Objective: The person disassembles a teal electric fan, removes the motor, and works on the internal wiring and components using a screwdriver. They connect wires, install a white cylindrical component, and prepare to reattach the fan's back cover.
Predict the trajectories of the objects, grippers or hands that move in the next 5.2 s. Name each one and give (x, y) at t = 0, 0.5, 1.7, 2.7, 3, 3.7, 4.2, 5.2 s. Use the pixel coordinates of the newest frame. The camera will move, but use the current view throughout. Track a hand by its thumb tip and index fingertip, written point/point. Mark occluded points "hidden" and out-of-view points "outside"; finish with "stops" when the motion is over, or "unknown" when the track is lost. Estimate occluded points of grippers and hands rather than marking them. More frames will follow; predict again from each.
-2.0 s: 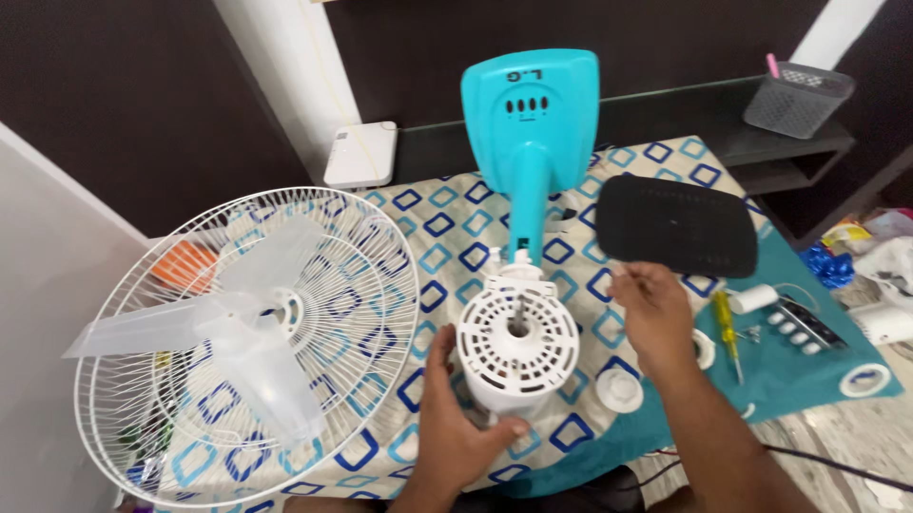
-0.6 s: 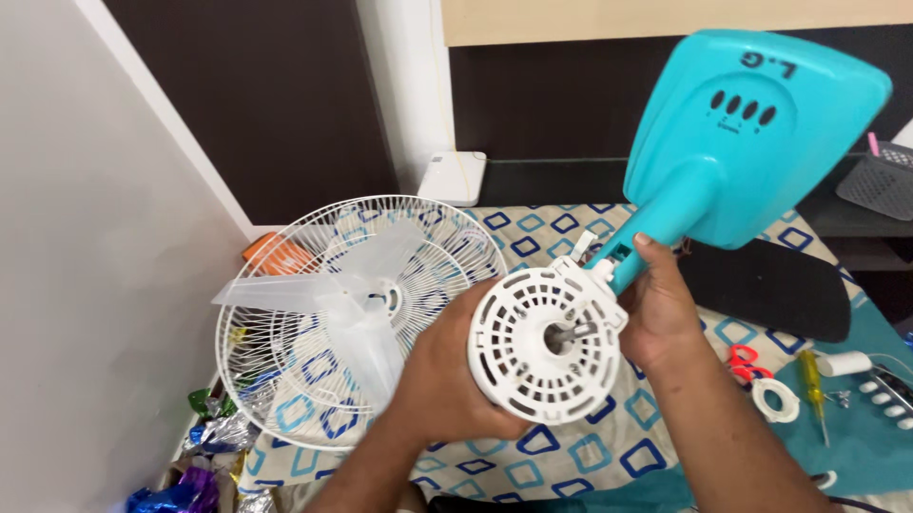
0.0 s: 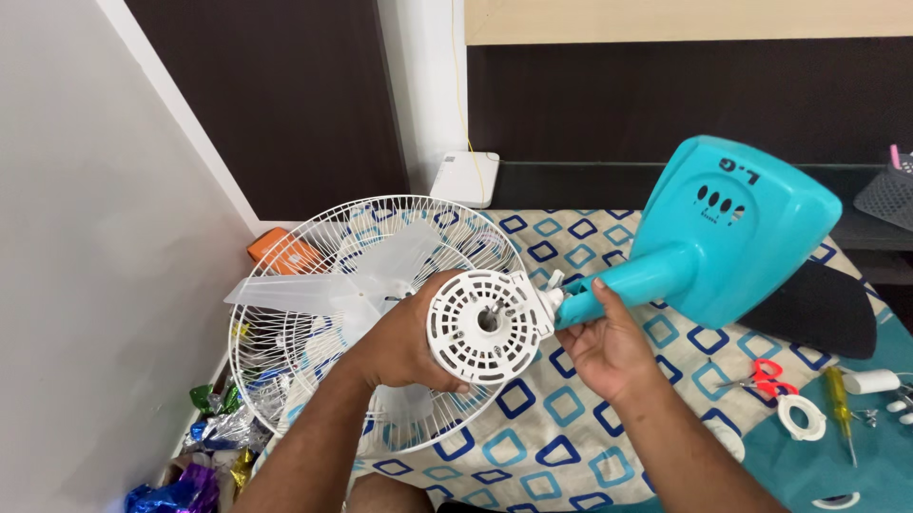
teal fan stand with white motor: (635, 282) (630, 291) (632, 283) (655, 313) (690, 304) (710, 287) (684, 292) (620, 311)
left hand: (464, 396)/(472, 276) (461, 381)/(467, 274) (508, 362)/(466, 295) (524, 346)/(457, 287) (549, 306)/(477, 243) (592, 213)/(567, 159) (572, 204)/(567, 152) (571, 232)/(553, 174)
right hand: (597, 282)/(576, 289) (588, 300)/(575, 307) (706, 303)/(753, 285) (760, 338)/(780, 330) (809, 348)/(830, 333) (770, 374)/(787, 364) (715, 393)/(747, 379) (568, 407)/(587, 400)

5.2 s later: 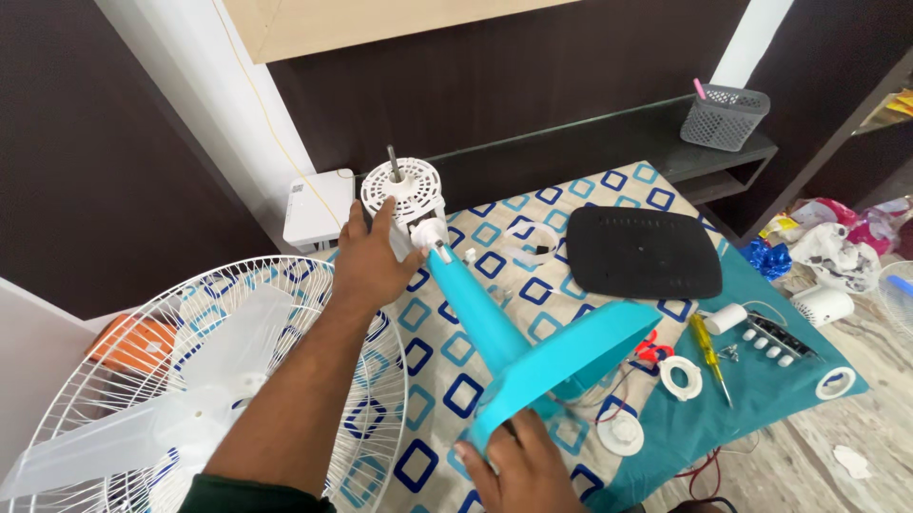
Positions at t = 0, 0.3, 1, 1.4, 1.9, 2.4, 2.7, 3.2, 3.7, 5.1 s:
teal fan stand with white motor: (492, 331) (486, 325) (474, 313) (472, 319) (468, 308) (470, 304) (469, 306) (472, 310) (471, 314) (467, 336)
black switch block with white buttons: (776, 338) (776, 338) (776, 338) (776, 338) (776, 338) (778, 323) (774, 323) (805, 327) (648, 355) (552, 355)
left hand: (424, 257)/(387, 198) (421, 271)/(392, 210) (416, 357)/(394, 325) (492, 463)/(440, 411) (487, 455)/(452, 413) (484, 452)/(460, 423) (482, 454)/(459, 424) (485, 455)/(462, 424) (493, 469)/(437, 402) (546, 445)/(495, 422)
right hand: (465, 457)/(484, 439) (461, 460)/(474, 432) (477, 497)/(484, 449) (575, 464)/(584, 449) (744, 378)/(792, 359) (765, 357)/(803, 335) (770, 354)/(793, 346) (804, 355)/(815, 360) (701, 364)/(698, 360) (601, 357)/(588, 355)

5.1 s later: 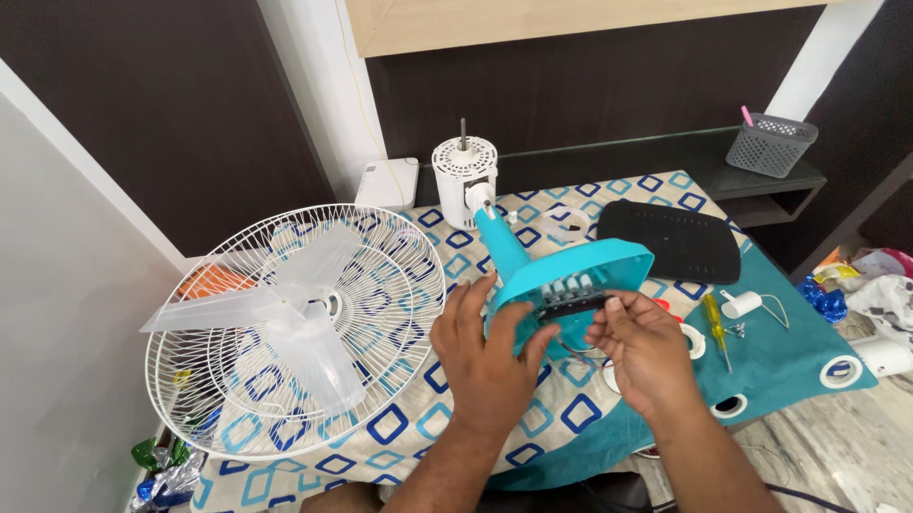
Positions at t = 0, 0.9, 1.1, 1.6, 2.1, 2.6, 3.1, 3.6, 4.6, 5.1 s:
black switch block with white buttons: (573, 299) (566, 288) (563, 288) (559, 287) (551, 289) stops
left hand: (559, 331)/(523, 305) (543, 310)/(516, 278) (541, 310)/(514, 281) (540, 306)/(517, 284) (524, 308)/(506, 286) (524, 311)/(509, 288) (520, 310)/(504, 285) (521, 313)/(504, 288) stops
right hand: (614, 301)/(604, 301) (603, 287)/(600, 282) (607, 286)/(600, 281) (606, 281)/(596, 288) (599, 290)/(584, 295) (600, 289)/(586, 291) (612, 295)/(608, 300) (757, 338)/(778, 335) (771, 306)/(775, 308) (595, 307)/(595, 300)

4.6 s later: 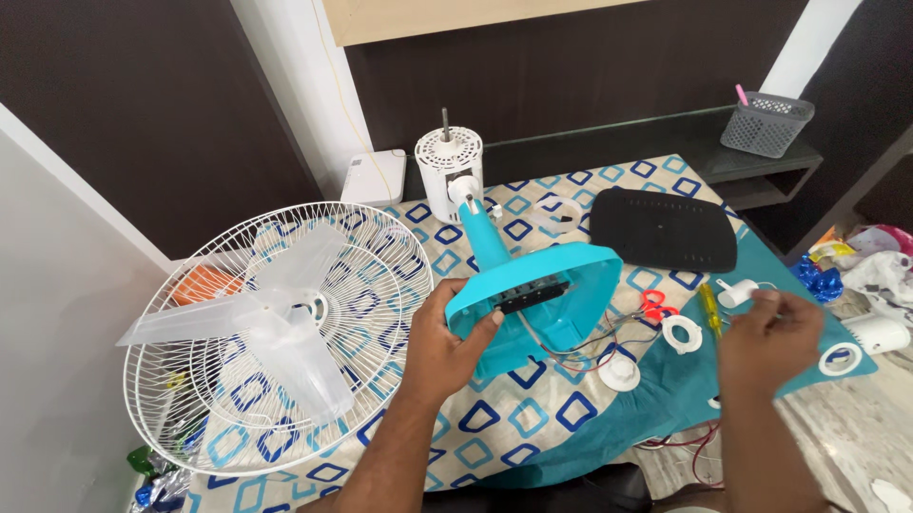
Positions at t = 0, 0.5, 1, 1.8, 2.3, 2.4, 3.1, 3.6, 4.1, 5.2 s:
right hand: (768, 295)/(772, 297) (584, 305)/(585, 297) (586, 296)/(582, 287) (583, 294)/(581, 288) (583, 290)/(581, 287) (582, 291)/(581, 286) (578, 297)/(603, 286) (578, 294)/(610, 296) (576, 295)/(609, 295) (583, 288)/(579, 284)

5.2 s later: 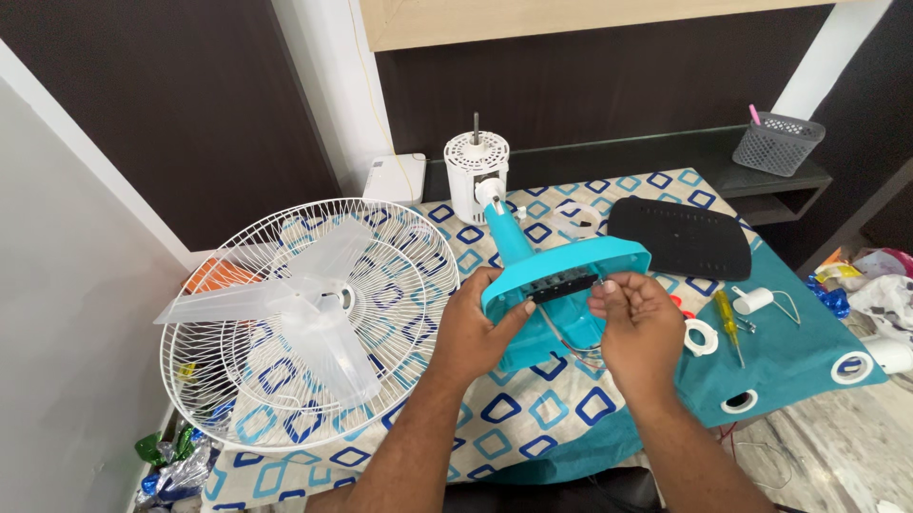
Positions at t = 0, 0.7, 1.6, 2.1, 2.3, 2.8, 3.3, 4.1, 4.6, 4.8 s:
yellow screwdriver: (728, 323) (728, 323) (728, 323) (728, 323) (731, 317) (726, 296) (661, 332) (658, 347) (658, 331) (656, 329)
right hand: (608, 284)/(605, 281) (595, 288)/(606, 293) (625, 307)/(625, 329) (733, 330)/(758, 320) (724, 335)/(745, 328) (716, 322)/(731, 302) (654, 338)/(651, 321) (638, 350)/(651, 328) (643, 341)/(654, 321) (645, 337)/(654, 327)

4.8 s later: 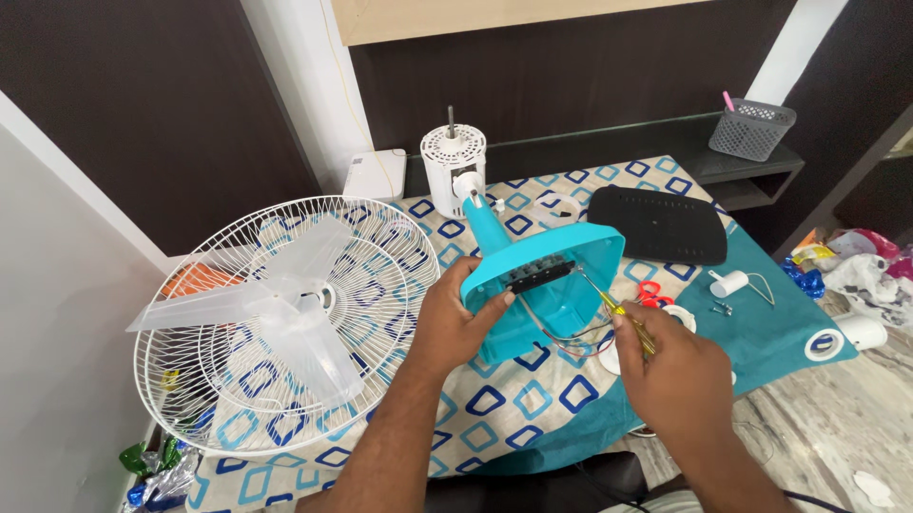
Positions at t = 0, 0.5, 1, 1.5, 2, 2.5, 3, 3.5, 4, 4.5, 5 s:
yellow screwdriver: (622, 313) (619, 313) (605, 322) (602, 328) (598, 326) (593, 323) (594, 323) (595, 324) (595, 331) (686, 331) (655, 312)
left hand: (513, 296)/(496, 271) (515, 301)/(500, 274) (513, 302)/(498, 276) (514, 302)/(496, 278) (512, 302)/(496, 279) (512, 302)/(495, 278) (513, 302)/(497, 279) (513, 303)/(497, 278) (510, 300)/(495, 275) (516, 318)/(481, 274) (582, 397)/(583, 384)
right hand: (620, 323)/(630, 313) (618, 318)/(629, 329) (617, 313)/(604, 328) (615, 312)/(588, 332) (609, 311)/(588, 328) (609, 309)/(582, 326) (610, 308)/(584, 326) (610, 307)/(582, 326) (606, 307)/(580, 327) (674, 346)/(675, 332) (646, 324)/(648, 310)

